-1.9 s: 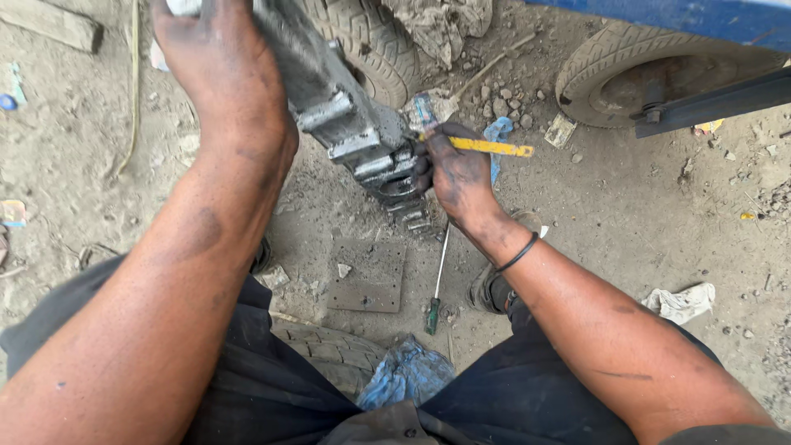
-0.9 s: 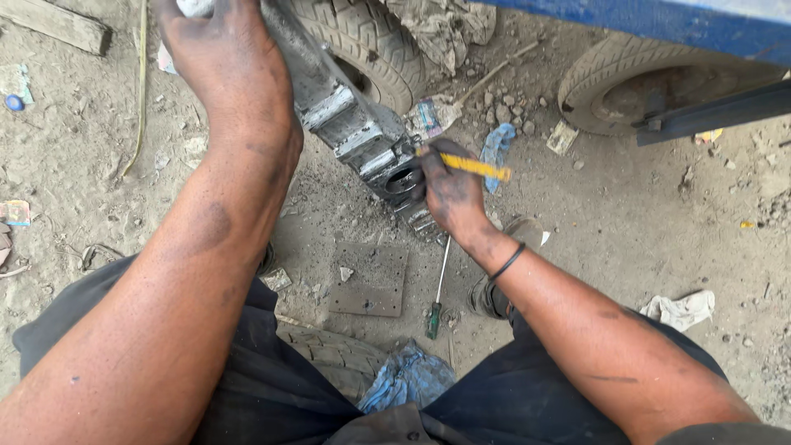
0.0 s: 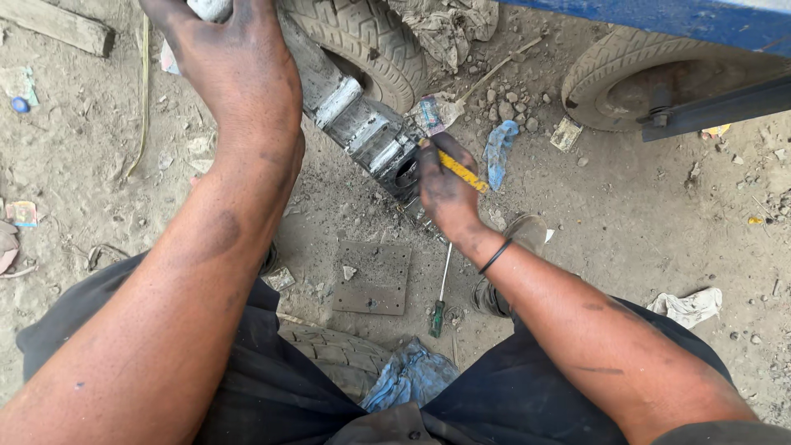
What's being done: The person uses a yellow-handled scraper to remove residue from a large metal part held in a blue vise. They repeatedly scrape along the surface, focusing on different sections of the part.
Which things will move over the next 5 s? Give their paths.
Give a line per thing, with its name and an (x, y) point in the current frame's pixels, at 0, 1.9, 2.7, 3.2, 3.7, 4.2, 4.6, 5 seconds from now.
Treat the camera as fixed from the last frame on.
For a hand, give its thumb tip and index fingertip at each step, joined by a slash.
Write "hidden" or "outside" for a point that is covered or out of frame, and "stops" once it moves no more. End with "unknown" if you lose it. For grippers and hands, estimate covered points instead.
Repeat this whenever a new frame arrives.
large silver metal engine casing: (340, 105) hidden hidden (340, 109) (333, 103) (326, 99) (330, 106) (299, 94)
yellow scraper blade: (455, 167) (473, 157) (495, 147) (451, 175) (465, 160) (456, 158) (492, 139) (471, 165)
right hand: (421, 139)/(415, 146) (428, 153)/(430, 170) (440, 153)/(435, 166) (425, 152)/(426, 168) (417, 142)/(409, 155) (411, 139)/(399, 155) (447, 126)/(442, 132) (430, 167)/(425, 177)

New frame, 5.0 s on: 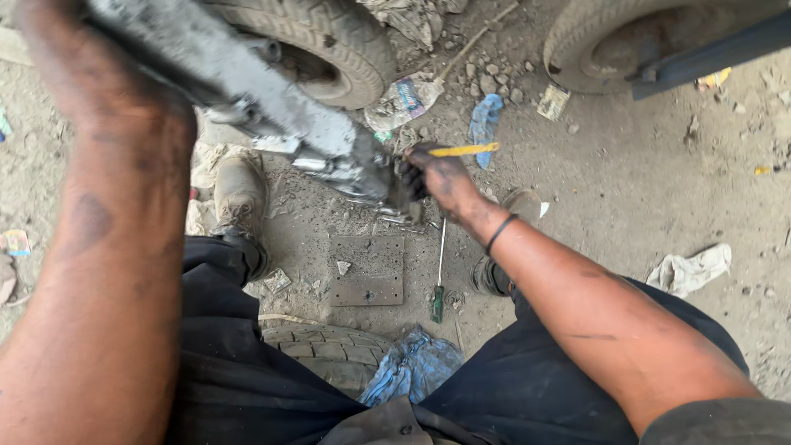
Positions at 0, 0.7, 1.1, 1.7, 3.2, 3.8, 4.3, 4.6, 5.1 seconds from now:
large silver metal engine casing: (260, 99) (247, 93) (234, 90) (226, 97) hidden (222, 97) (241, 110) (238, 102) (225, 106)
yellow scraper blade: (455, 151) (446, 157) (412, 161) (418, 151) (435, 175) (428, 159) (463, 135) (433, 166) (437, 166)
right hand: (413, 158)/(409, 169) (402, 158)/(401, 163) (389, 156)/(388, 161) (388, 149)/(386, 151) (392, 163)/(392, 171) (391, 162)/(387, 170) (415, 134)/(408, 149) (394, 164)/(389, 176) (399, 168)/(398, 175)

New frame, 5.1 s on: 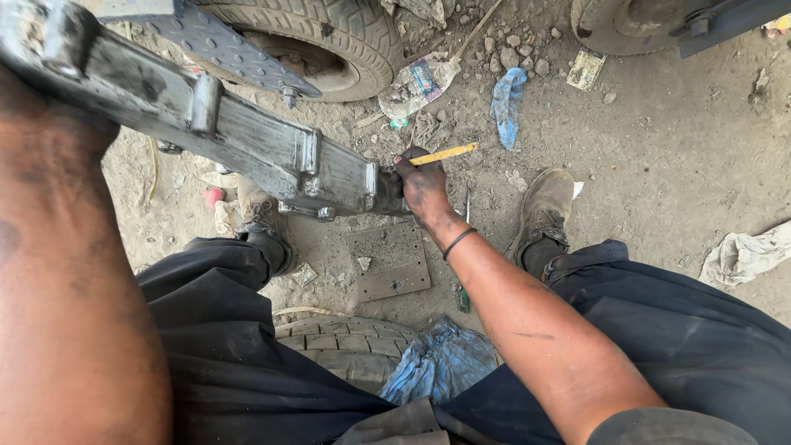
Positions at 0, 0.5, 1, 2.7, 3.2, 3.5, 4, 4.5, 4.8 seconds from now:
large silver metal engine casing: (204, 124) (208, 128) (206, 129) (224, 125) (228, 121) (234, 129) (231, 125) (230, 128) (239, 126)
yellow scraper blade: (439, 156) (443, 169) (443, 175) (436, 137) (435, 150) (443, 136) (437, 149) (450, 158) (424, 137)
left hand: outside outside outside outside/(38, 2) (0, 18)/(37, 3) (9, 24)/(43, 10) (15, 26)/(47, 14) (9, 21)/(34, 10) (14, 15)/(39, 4)
right hand: (399, 162)/(399, 169) (403, 167)/(404, 179) (403, 171)/(406, 184) (391, 150)/(390, 160) (401, 160)/(404, 168) (403, 151)/(401, 157) (397, 153)/(397, 160) (405, 154)/(403, 163) (373, 142)/(374, 160)

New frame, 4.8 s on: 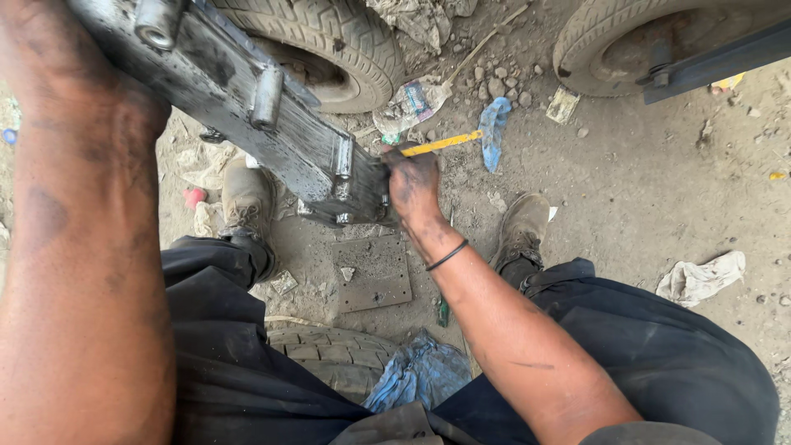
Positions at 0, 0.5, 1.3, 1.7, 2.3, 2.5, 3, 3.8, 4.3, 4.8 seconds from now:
large silver metal engine casing: (266, 114) (268, 106) (258, 132) (275, 123) (276, 115) (275, 117) (266, 122) (274, 112) (270, 112) (265, 106)
yellow scraper blade: (436, 145) (390, 94) (384, 148) (386, 171) (389, 167) (412, 149) (413, 155) (439, 110) (435, 95) (427, 67)
right hand: (386, 145)/(386, 162) (357, 121)/(365, 119) (347, 169)/(358, 177) (360, 174)/(373, 181) (356, 169)/(362, 158) (367, 164)/(374, 167) (368, 175)/(379, 183) (374, 128)/(382, 155) (360, 115)/(361, 143) (364, 113)/(354, 111)

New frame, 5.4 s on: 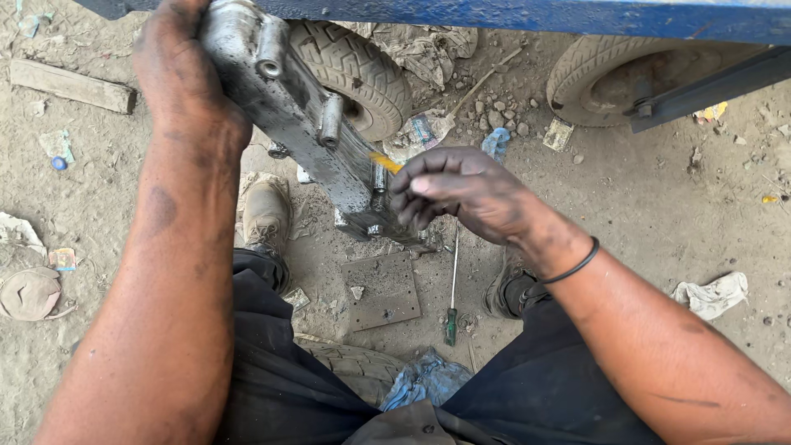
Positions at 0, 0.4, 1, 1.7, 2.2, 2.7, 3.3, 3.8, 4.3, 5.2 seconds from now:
large silver metal engine casing: (307, 121) (311, 119) (324, 130) (323, 131) (313, 128) (320, 128) (317, 129) (313, 121) (320, 127) (306, 131)
yellow scraper blade: (395, 169) (411, 162) (445, 145) (440, 134) (441, 163) (437, 142) (429, 152) (435, 165) (437, 147) (430, 168)
left hand: outside outside (225, 2)/(238, 9) (222, 18)/(240, 17) (207, 1)/(226, 2) (217, 16)/(234, 13) (219, 12)/(238, 9) (213, 9)/(232, 11) (224, 10)/(241, 12) (210, 9)/(227, 17)
right hand: (421, 184)/(401, 186) (459, 148)/(402, 166) (400, 146)/(399, 161) (391, 147)/(393, 170) (396, 146)/(395, 165) (383, 163)/(381, 183) (381, 163)/(381, 183) (393, 150)/(384, 168) (387, 152)/(386, 174) (385, 159)/(384, 175)

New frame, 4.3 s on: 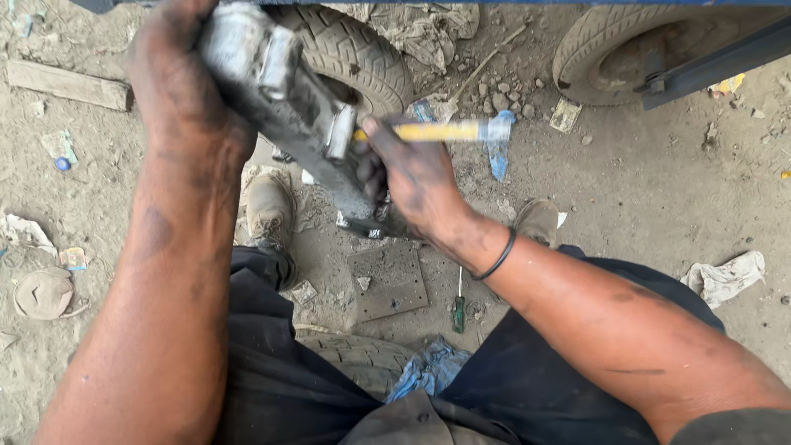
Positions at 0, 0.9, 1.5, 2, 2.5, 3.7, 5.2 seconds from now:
yellow scraper blade: (433, 132) (427, 155) (425, 160) (433, 128) (430, 153) (425, 141) (427, 140)
left hand: outside outside/(199, 4) outside outside/(215, 7) outside outside outside/(198, 1)

